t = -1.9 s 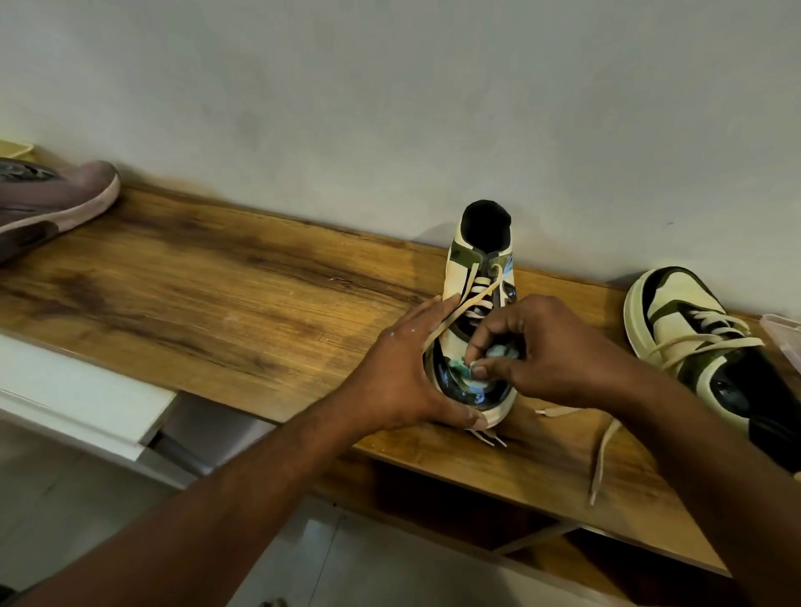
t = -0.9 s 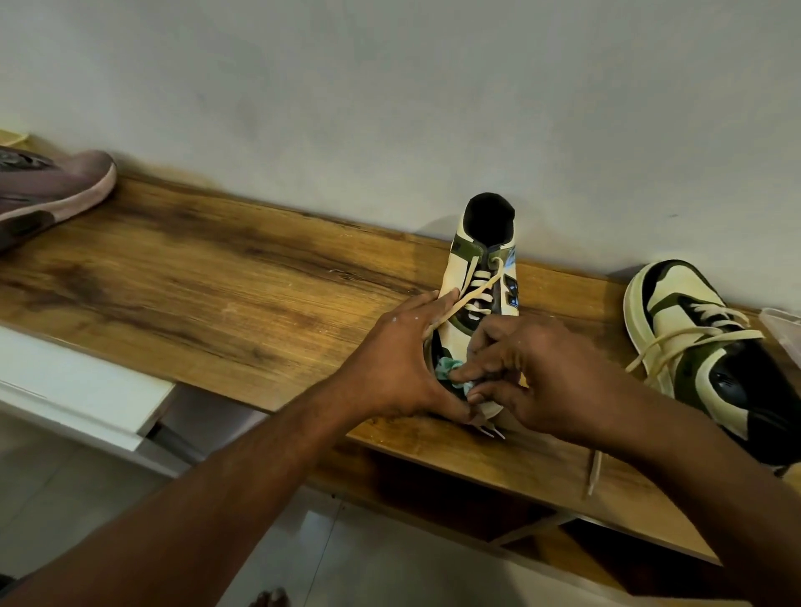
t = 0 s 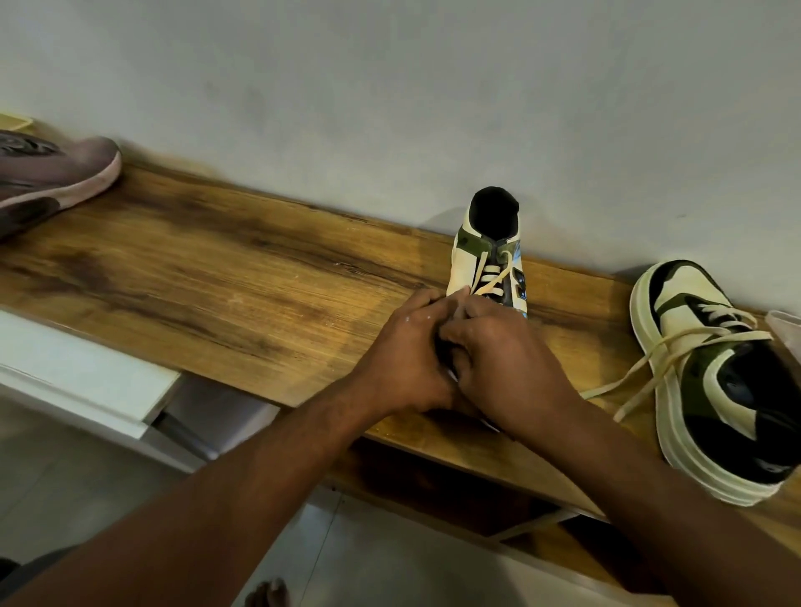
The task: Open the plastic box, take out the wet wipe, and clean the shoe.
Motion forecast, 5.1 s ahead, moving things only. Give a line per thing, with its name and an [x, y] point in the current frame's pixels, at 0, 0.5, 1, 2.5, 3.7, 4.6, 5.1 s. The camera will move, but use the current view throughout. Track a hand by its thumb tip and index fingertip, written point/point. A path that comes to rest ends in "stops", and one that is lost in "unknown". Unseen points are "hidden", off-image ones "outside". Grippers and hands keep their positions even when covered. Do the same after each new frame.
cream, green and black sneaker: [488, 278] [486, 288] [488, 297] [504, 303] [516, 305] stops
crumpled teal wet wipe: [469, 377] [470, 379] [484, 388] [501, 385] [493, 357] [446, 377] [450, 380]
left hand: [485, 399]/[473, 293] [494, 418]/[471, 285] [492, 419]/[469, 283] [480, 417]/[472, 283] [491, 409]/[451, 300] [479, 398]/[453, 296] [475, 403]/[451, 294]
right hand: [448, 358]/[437, 354] [476, 383]/[456, 379] [497, 408]/[474, 398] [509, 397]/[507, 381] [507, 374]/[503, 360] [458, 393]/[455, 383] [456, 397]/[448, 385]

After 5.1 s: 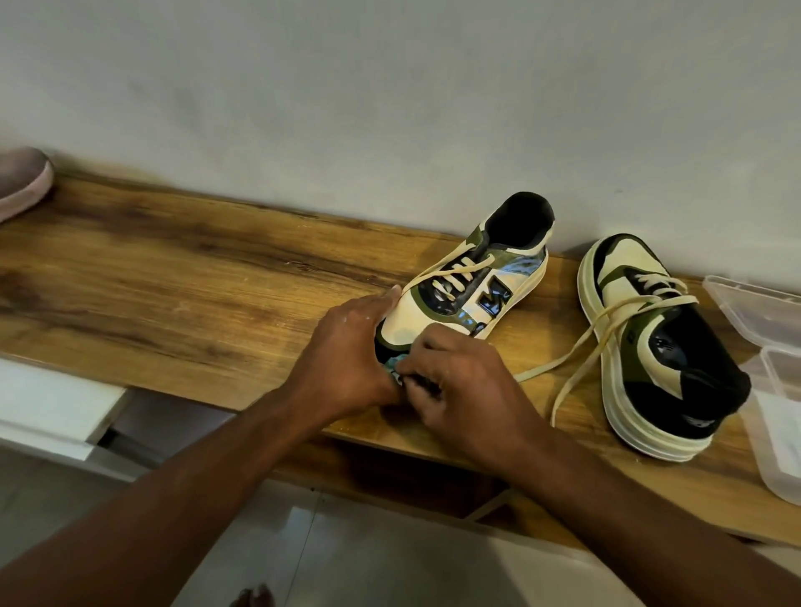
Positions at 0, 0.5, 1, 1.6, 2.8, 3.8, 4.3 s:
crumpled teal wet wipe: [398, 369] [417, 344] [479, 301] [469, 312] [505, 308] [516, 280] [480, 284]
left hand: [425, 390]/[399, 284] [427, 391]/[404, 284] [445, 380]/[410, 285] [432, 384]/[411, 286] [443, 366]/[387, 286] [437, 370]/[394, 281] [438, 372]/[399, 284]
right hand: [405, 385]/[397, 374] [431, 360]/[422, 342] [487, 310]/[484, 302] [473, 322]/[472, 314] [498, 312]/[506, 289] [516, 286]/[523, 283] [481, 284]/[481, 271]

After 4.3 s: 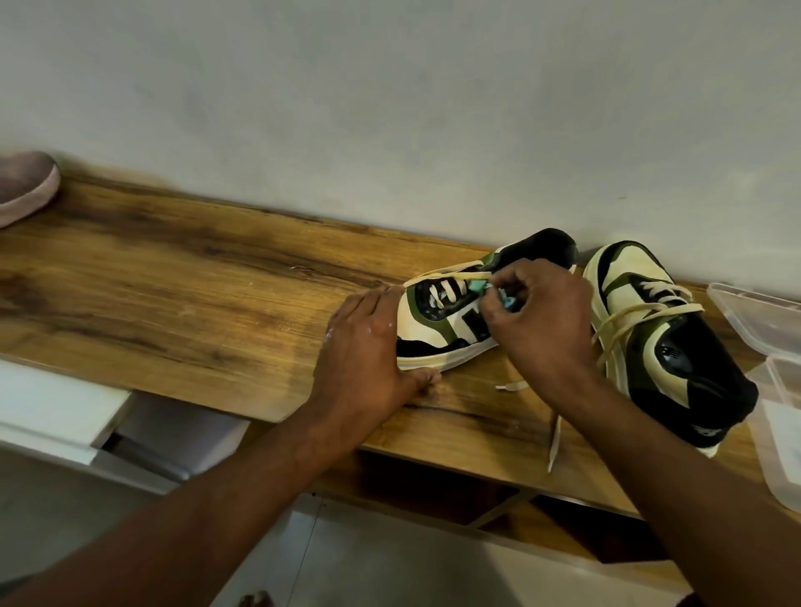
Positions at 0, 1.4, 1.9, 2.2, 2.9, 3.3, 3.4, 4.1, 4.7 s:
cream, green and black sneaker: [467, 304] [474, 302] [471, 297] [473, 293] [463, 295] [450, 301] [450, 300] [435, 295] [435, 300]
crumpled teal wet wipe: [484, 290] [501, 315] [507, 320] [459, 334] [536, 282] [489, 293] [528, 280] [457, 287] [457, 279]
left hand: [442, 377]/[403, 289] [435, 374]/[404, 287] [432, 372]/[398, 287] [427, 368]/[397, 288] [418, 371]/[386, 288] [405, 376]/[380, 289] [401, 375]/[377, 290] [397, 381]/[370, 296] [395, 377]/[368, 289]
right hand: [485, 290]/[486, 277] [500, 325]/[506, 315] [502, 334]/[507, 331] [456, 357]/[458, 354] [536, 289]/[542, 286] [489, 305]/[496, 303] [524, 286]/[532, 282] [455, 309]/[457, 303] [461, 288]/[462, 283]

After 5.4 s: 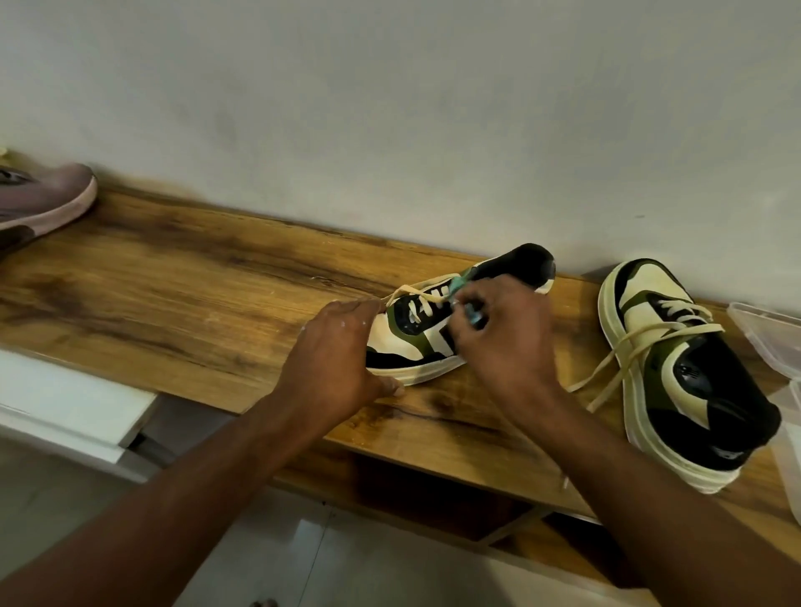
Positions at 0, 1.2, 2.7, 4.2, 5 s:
cream, green and black sneaker: [443, 315] [417, 317] [397, 312] [442, 297] [442, 300]
crumpled teal wet wipe: [459, 290] [517, 325] [465, 339] [472, 373] [514, 319]
left hand: [406, 391]/[386, 305] [434, 388]/[413, 274] [443, 365]/[430, 275] [438, 361]/[435, 263] [509, 373]/[402, 271]
right hand: [457, 308]/[453, 292] [509, 325]/[518, 323] [474, 348]/[473, 338] [479, 375]/[480, 359] [523, 322]/[531, 312]

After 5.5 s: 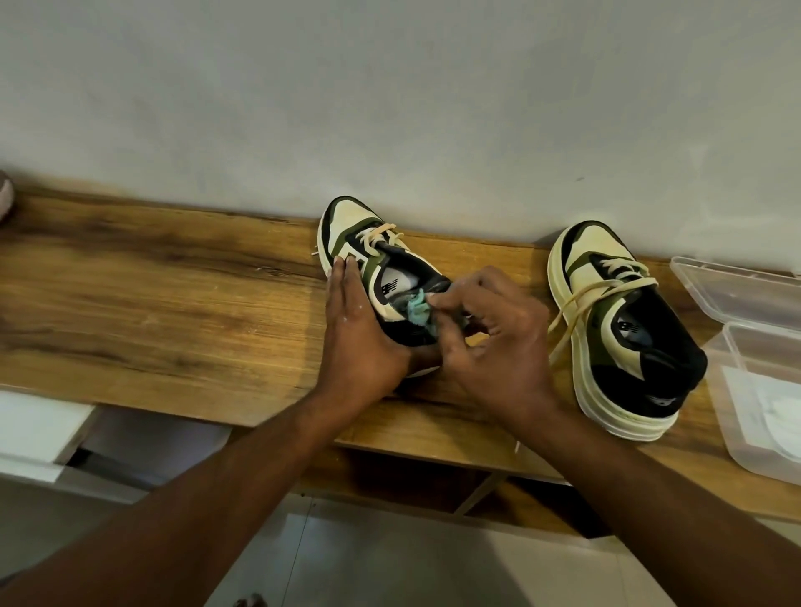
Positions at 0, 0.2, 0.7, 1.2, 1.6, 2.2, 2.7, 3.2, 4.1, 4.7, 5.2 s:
cream, green and black sneaker: [382, 275] [381, 275] [378, 266] [381, 274] [376, 264] [381, 274] [381, 275] [380, 276] [379, 282] [406, 289] [401, 283]
crumpled teal wet wipe: [419, 308] [445, 301] [383, 307] [442, 298] [373, 317] [441, 296] [416, 341] [419, 337] [426, 321] [430, 309] [390, 326]
left hand: [445, 342]/[346, 255] [451, 343]/[346, 257] [416, 312]/[346, 255] [449, 344]/[347, 256] [411, 309]/[347, 258] [446, 344]/[349, 254] [439, 364]/[351, 253] [439, 366]/[351, 253] [435, 330]/[347, 270] [362, 319]/[369, 296] [361, 300]/[378, 306]
right hand: [440, 310]/[438, 299] [458, 301]/[458, 291] [398, 322]/[392, 307] [460, 297]/[459, 286] [387, 322]/[383, 302] [450, 308]/[453, 303] [435, 358]/[425, 350] [441, 343]/[430, 325] [438, 344]/[437, 336] [433, 315]/[440, 288] [351, 373]/[342, 353]

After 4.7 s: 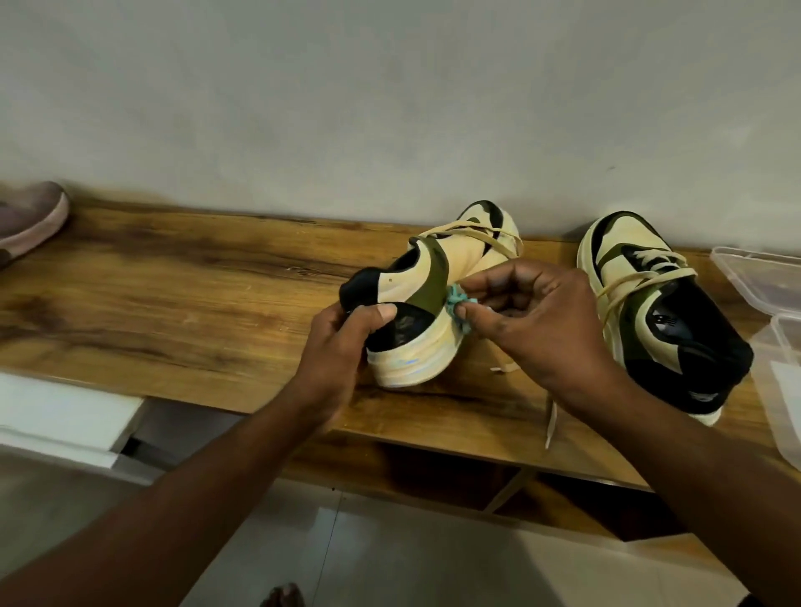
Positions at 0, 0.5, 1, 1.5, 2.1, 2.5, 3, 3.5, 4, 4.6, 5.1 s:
cream, green and black sneaker: [433, 285] [428, 280] [424, 281] [428, 274] [422, 269] [414, 280] [408, 273] [401, 274] [403, 270] [397, 264] [398, 262]
crumpled teal wet wipe: [458, 304] [418, 321] [375, 340] [371, 330] [367, 319] [449, 287] [405, 297] [409, 292] [341, 329] [388, 286] [372, 297]
left hand: [390, 315]/[397, 293] [390, 297]/[406, 303] [377, 294]/[393, 298] [393, 290]/[413, 311] [381, 288]/[405, 304] [352, 284]/[373, 280] [372, 288]/[365, 276] [362, 285]/[355, 276] [360, 285]/[358, 284] [354, 275]/[350, 276] [355, 274]/[350, 274]
right hand: [460, 311]/[468, 284] [381, 368]/[372, 348] [387, 360]/[381, 345] [376, 351]/[369, 336] [388, 333]/[380, 322] [457, 276]/[460, 269] [408, 287]/[408, 278] [416, 293]/[413, 279] [350, 342]/[341, 325] [399, 294]/[395, 282] [390, 311]/[377, 295]

